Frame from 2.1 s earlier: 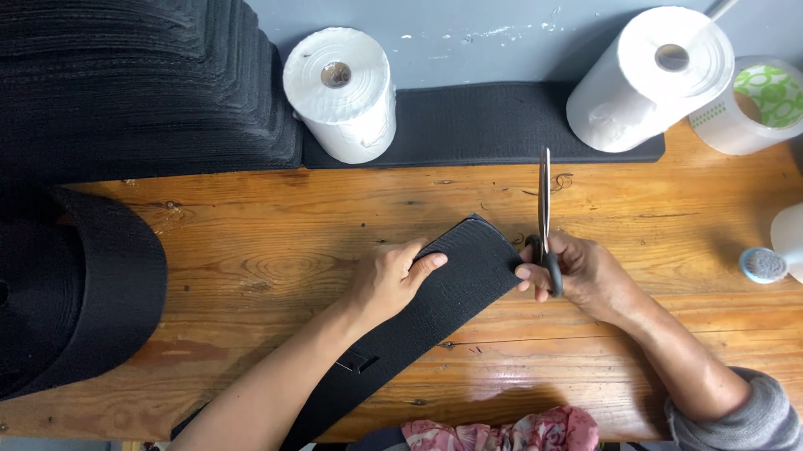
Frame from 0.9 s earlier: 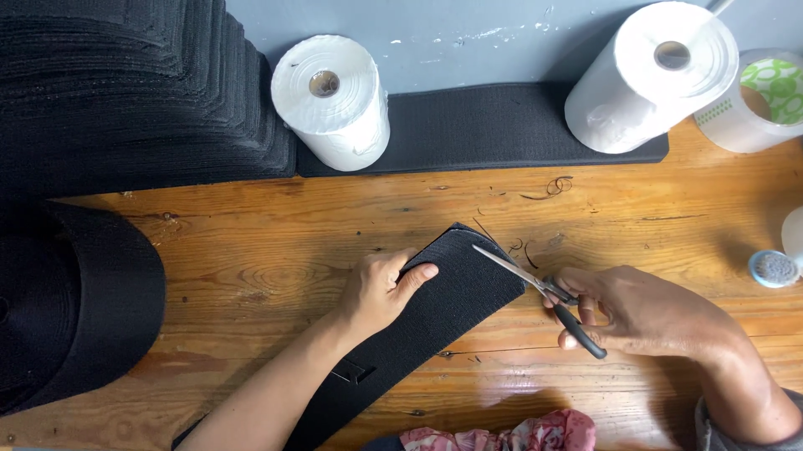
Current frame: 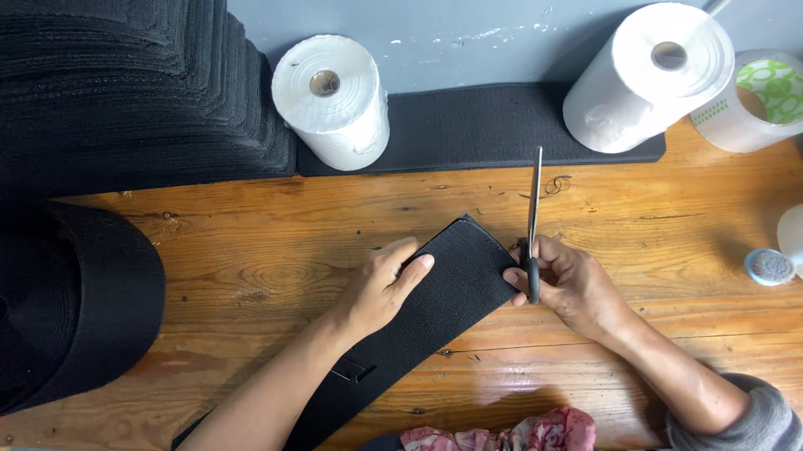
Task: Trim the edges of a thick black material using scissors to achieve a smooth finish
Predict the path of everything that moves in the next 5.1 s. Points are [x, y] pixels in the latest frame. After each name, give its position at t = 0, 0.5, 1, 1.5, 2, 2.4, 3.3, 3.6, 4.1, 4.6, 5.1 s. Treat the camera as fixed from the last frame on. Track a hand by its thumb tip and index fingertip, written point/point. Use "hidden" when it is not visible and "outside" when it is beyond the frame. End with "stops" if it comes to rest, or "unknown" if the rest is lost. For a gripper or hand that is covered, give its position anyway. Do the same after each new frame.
black-handled scissors: [532, 238] [531, 236] [530, 236] [529, 241] [549, 231] [521, 239] [554, 230] [533, 245] [549, 260] [550, 289] [544, 289]
left hand: [426, 256]/[419, 274] [427, 254]/[430, 243] [432, 263]/[453, 245] [440, 280]/[453, 247] [439, 281]/[452, 254] [437, 283]/[451, 252] [439, 280]/[458, 253] [440, 279]/[459, 252] [436, 280]/[454, 253] stops
right hand: [507, 277]/[514, 275] [507, 273]/[512, 272] [506, 273]/[512, 274] [506, 277]/[512, 277] [529, 283]/[522, 262] [514, 274]/[512, 261] [545, 271]/[534, 264] [521, 285]/[520, 273] [557, 308]/[551, 302] [570, 329]/[572, 337] [557, 324]/[555, 328]

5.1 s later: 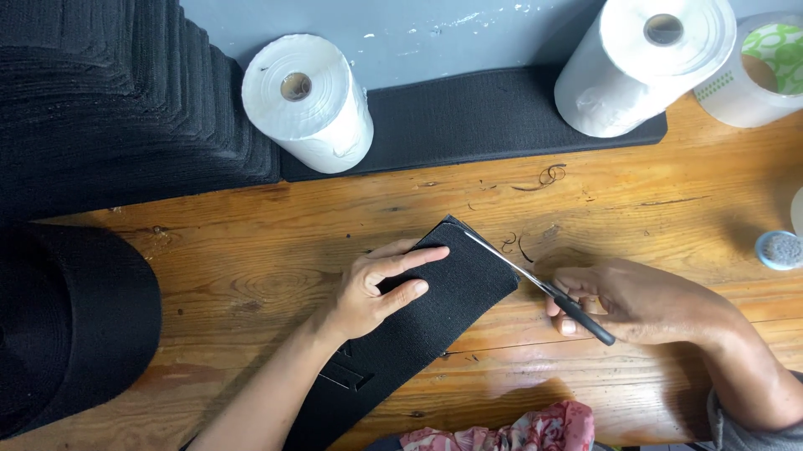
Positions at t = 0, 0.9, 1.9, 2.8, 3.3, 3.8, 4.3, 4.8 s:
black-handled scissors: [542, 286] [531, 284] [529, 282] [525, 278] [524, 279] [524, 276] stops
right hand: [556, 323]/[555, 324] [544, 340]/[571, 316] [538, 332]/[573, 317] [535, 326]/[571, 312] [533, 326]/[569, 312] [532, 322]/[568, 310] [525, 323]/[558, 310] [526, 319]/[559, 308]

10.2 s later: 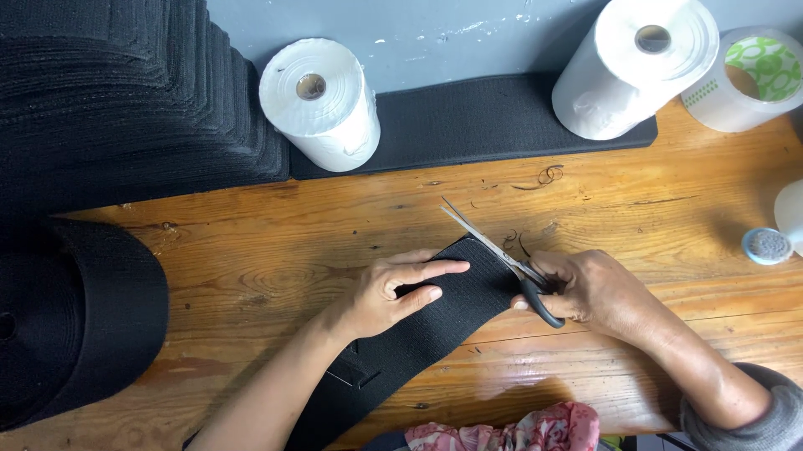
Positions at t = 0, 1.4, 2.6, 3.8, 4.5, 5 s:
black-handled scissors: [513, 263] [530, 242] [547, 275] [529, 280] stops
left hand: [441, 288]/[462, 268] [437, 283]/[458, 250] [437, 278]/[455, 252] [435, 281]/[455, 259] [435, 283]/[454, 263] [433, 282]/[450, 264]
right hand: [517, 306]/[545, 298] [509, 273]/[516, 266] [553, 317]/[549, 313] [539, 345]/[563, 309] [537, 343]/[567, 319] [532, 339]/[573, 315]

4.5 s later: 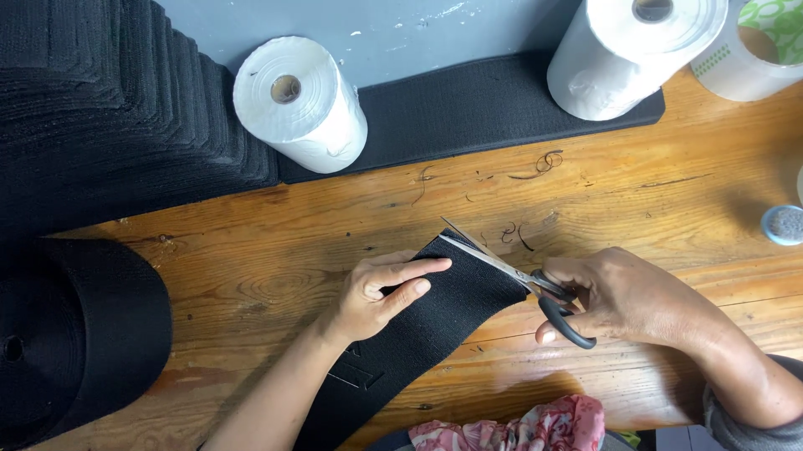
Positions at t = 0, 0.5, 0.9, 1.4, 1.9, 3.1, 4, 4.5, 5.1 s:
black-handled scissors: [523, 277] [521, 275] [521, 274] [519, 273] [516, 272] [512, 266] [507, 265] [506, 263] [505, 258]
left hand: [427, 285]/[446, 264] [425, 285]/[442, 265] [424, 285]/[441, 265] [427, 286]/[445, 268] [431, 289]/[451, 272] [432, 286]/[452, 269] [437, 290]/[459, 274] stops
right hand: [538, 340]/[569, 314] [532, 337]/[575, 310] [531, 329]/[571, 306] [527, 331]/[567, 304] [523, 329]/[566, 300] [518, 315]/[558, 298] [511, 317]/[548, 298] [512, 313]/[549, 298] [513, 301]/[540, 296]

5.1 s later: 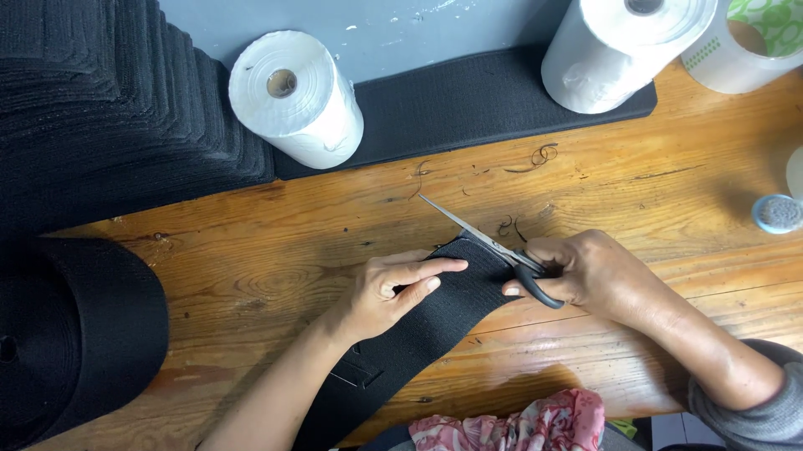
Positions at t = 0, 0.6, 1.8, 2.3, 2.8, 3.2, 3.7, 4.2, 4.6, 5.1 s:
black-handled scissors: [502, 251] [554, 203] [554, 188] [515, 216] [514, 217] [532, 241] [524, 256] stops
left hand: [438, 282]/[461, 264] [433, 273]/[454, 251] [438, 260]/[436, 234] [438, 261]/[434, 236] [436, 249]/[437, 235] [427, 251]/[439, 239] [426, 250]/[438, 234] [424, 251]/[426, 239] [424, 251]/[439, 230] [423, 254]/[442, 235]
right hand: [510, 293]/[537, 288] [535, 246]/[529, 237] [528, 229]/[528, 226] [498, 250]/[511, 250] [494, 245]/[507, 246] [540, 287]/[554, 282] [536, 310]/[569, 284] [539, 308]/[572, 286] [541, 306]/[568, 285] [533, 309]/[563, 291]

